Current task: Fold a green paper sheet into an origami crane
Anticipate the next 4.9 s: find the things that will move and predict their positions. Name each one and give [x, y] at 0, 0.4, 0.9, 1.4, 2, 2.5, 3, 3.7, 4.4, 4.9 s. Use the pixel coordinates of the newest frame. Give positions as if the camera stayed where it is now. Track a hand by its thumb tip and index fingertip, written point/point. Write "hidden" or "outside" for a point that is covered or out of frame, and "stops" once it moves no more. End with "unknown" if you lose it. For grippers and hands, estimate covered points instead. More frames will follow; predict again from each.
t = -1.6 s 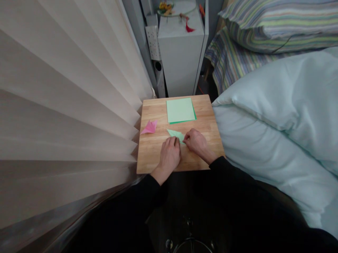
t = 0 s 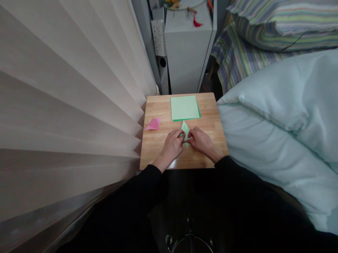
folded light green origami paper: [185, 133] [186, 134] [185, 136] [185, 137] [184, 136] [185, 135] [186, 136] [185, 142] [191, 139] [193, 153]
left hand: [185, 140]/[187, 138] [183, 139]/[187, 138] [180, 134]/[183, 136] [180, 134]/[182, 136] [179, 133]/[180, 135] [181, 150]/[186, 139] [183, 147]/[187, 137] [180, 143]/[181, 143] [189, 138]/[187, 139] [195, 141]/[191, 143]
right hand: [187, 140]/[189, 138] [188, 139]/[189, 136] [187, 139]/[188, 137] [187, 140]/[187, 138] [186, 140]/[187, 137] [188, 139]/[187, 137] [189, 145]/[188, 137] [197, 145]/[192, 139] [191, 133]/[192, 134] [191, 136]/[195, 140]

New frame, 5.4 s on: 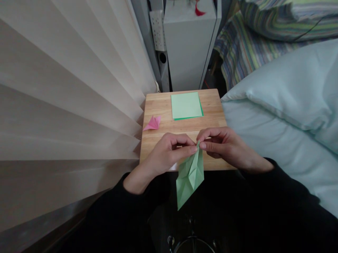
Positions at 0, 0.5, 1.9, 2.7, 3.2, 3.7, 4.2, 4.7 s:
folded light green origami paper: [190, 174] [191, 176] [201, 145] [204, 139] [198, 134] [198, 135] [199, 145] [198, 155]
left hand: [201, 150]/[192, 158] [198, 150]/[195, 159] [188, 136]/[189, 139] [191, 136]/[191, 138] [196, 137]/[192, 137] [197, 137]/[190, 138] [195, 135]/[187, 139] [196, 140]/[190, 142]
right hand: [197, 146]/[199, 147] [196, 147]/[200, 149] [193, 142]/[195, 146] [197, 139]/[197, 144] [200, 140]/[195, 142] [200, 139]/[196, 143] [192, 142]/[193, 144] [189, 145]/[192, 149]

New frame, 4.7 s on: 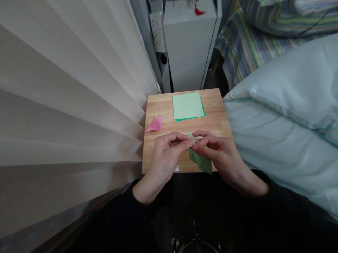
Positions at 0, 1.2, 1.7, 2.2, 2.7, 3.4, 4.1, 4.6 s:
folded light green origami paper: [200, 157] [198, 161] [201, 161] [200, 161] [199, 160] [195, 151] stops
left hand: [198, 141]/[192, 143] [196, 137]/[194, 141] [197, 138]/[193, 140] [198, 140]/[193, 140] [198, 141]/[192, 141] [197, 137]/[192, 134] [193, 136]/[192, 137] [194, 136]/[192, 138]
right hand: [191, 146]/[195, 150] [193, 144]/[193, 147] [194, 144]/[195, 147] [194, 145]/[196, 150] [193, 145]/[197, 152] [193, 143]/[197, 144] [189, 146]/[196, 152] [189, 146]/[195, 156]

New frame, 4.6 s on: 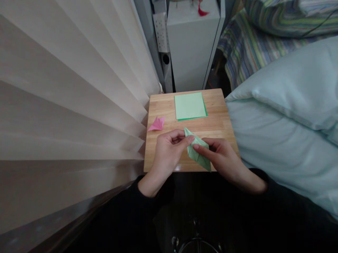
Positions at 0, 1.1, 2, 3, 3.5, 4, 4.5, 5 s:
left hand: [196, 136]/[194, 137] [191, 132]/[186, 133] [191, 131]/[189, 132] [193, 132]/[190, 138] [191, 134]/[189, 136] [186, 130]/[180, 128] [193, 139]/[188, 134] [181, 129]/[185, 130]
right hand: [191, 145]/[197, 155] [191, 147]/[195, 156] [193, 144]/[194, 152] [192, 145]/[197, 155] [192, 147]/[200, 155] [193, 147]/[201, 154] [194, 144]/[197, 151] [197, 142]/[201, 149]

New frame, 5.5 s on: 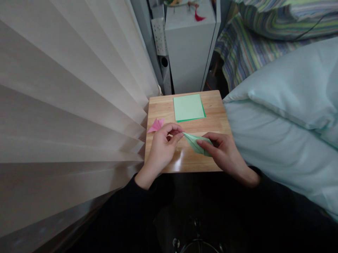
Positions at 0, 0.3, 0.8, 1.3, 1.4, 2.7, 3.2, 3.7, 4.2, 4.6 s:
folded light green origami paper: [199, 144] [199, 143] [200, 144] [200, 145] [199, 145] [196, 147] [195, 148] [193, 141] [190, 137] [188, 138]
right hand: [197, 141]/[199, 149] [197, 140]/[198, 147] [198, 141]/[199, 148] [196, 142]/[198, 150] [195, 142]/[198, 150] [191, 145]/[197, 157] [190, 146]/[196, 157] [193, 143]/[195, 147] [198, 141]/[191, 141] [194, 143]/[192, 144]

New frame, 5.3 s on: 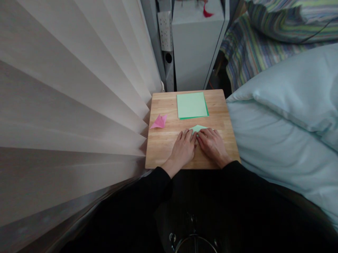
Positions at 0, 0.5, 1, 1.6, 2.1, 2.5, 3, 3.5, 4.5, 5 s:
folded light green origami paper: [198, 129] [197, 133] [197, 132] [194, 133] [194, 133] [194, 141] stops
left hand: [195, 144]/[197, 133] [195, 141]/[195, 140] [194, 139]/[194, 138] [188, 133]/[188, 135] [185, 136]/[186, 134] [191, 139]/[193, 141] [191, 139]/[193, 140] [192, 139]/[197, 138] [190, 139]/[193, 140] [190, 140]/[192, 140]
right hand: [199, 136]/[197, 137] [199, 139]/[198, 139] [200, 138]/[198, 139] [200, 133]/[200, 136] [201, 134]/[200, 133] [196, 140]/[197, 144] [198, 136]/[199, 139] [199, 137]/[201, 142] stops

